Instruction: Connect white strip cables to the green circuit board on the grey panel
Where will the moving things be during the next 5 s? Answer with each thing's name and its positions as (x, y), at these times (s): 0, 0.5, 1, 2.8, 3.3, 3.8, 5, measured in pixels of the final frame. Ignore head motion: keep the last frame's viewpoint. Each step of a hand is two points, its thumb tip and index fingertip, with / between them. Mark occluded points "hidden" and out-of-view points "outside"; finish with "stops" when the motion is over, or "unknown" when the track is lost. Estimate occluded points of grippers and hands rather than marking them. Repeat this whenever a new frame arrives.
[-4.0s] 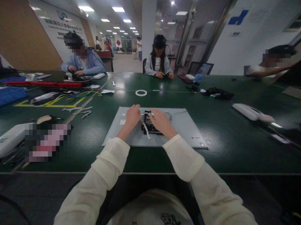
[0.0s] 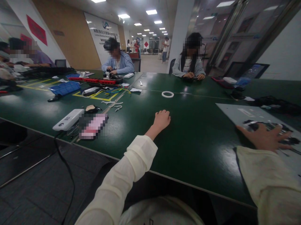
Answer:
green circuit board with cables: (266, 129) (271, 132) (270, 131) hidden hidden hidden (170, 118)
left hand: (170, 117)/(170, 116) (170, 117)/(170, 116) (170, 117)/(169, 116) (170, 117)/(169, 117) (170, 117)/(170, 117) (166, 112)/(167, 111) (175, 119)/(173, 117)

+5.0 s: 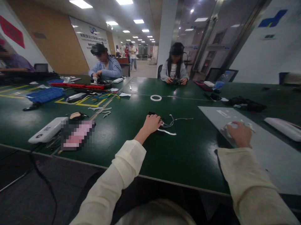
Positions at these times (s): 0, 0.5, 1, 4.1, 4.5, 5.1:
white strip: (229, 126) (226, 125) (224, 123) (150, 126) (150, 125) (148, 123)
white strip: (251, 127) (251, 127) (251, 127) hidden (153, 115) (143, 127)

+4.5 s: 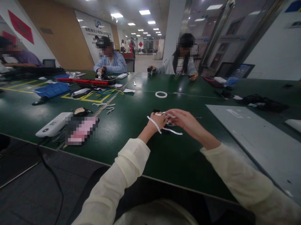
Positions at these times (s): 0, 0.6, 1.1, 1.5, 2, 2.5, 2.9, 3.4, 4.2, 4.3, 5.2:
grey panel: (255, 136) (255, 136) (260, 141) (264, 142) (265, 138) (262, 136) (256, 139) (211, 140) (181, 133) (181, 132) (170, 132)
green circuit board with cables: (160, 119) (160, 118) (160, 119) (158, 120) (160, 119) (161, 117) (166, 107) (179, 120) (171, 126) stops
white strip: (155, 124) (154, 122) (153, 121) (145, 125) (144, 126) (143, 123) (140, 117) (149, 126) (151, 133) (151, 133) (149, 132)
white strip: (160, 114) (148, 126) (146, 124) (139, 125) (140, 126) (139, 122) (137, 115) (148, 126) (148, 134) (148, 134) (147, 136)
left hand: (167, 120)/(165, 119) (167, 119)/(165, 119) (168, 119)/(167, 114) (163, 135)/(164, 116) (163, 134)/(164, 116) (162, 131)/(163, 112) (165, 125)/(166, 100) (180, 139)/(180, 109) (173, 141)/(172, 119) (173, 141)/(171, 118) (167, 124)/(164, 113)
right hand: (171, 112)/(165, 113) (156, 137)/(153, 128) (214, 122)/(223, 117) (214, 123)/(221, 118) (213, 123)/(218, 117) (214, 122)/(215, 117) (201, 132)/(197, 126) (172, 165)/(163, 149) (159, 170)/(149, 156) (163, 167)/(153, 156) (196, 128)/(200, 120)

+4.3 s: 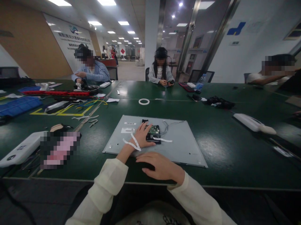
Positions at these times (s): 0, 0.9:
left hand: (155, 145)/(152, 125) (149, 130)/(146, 121)
right hand: (145, 171)/(136, 163) (173, 130)/(177, 123)

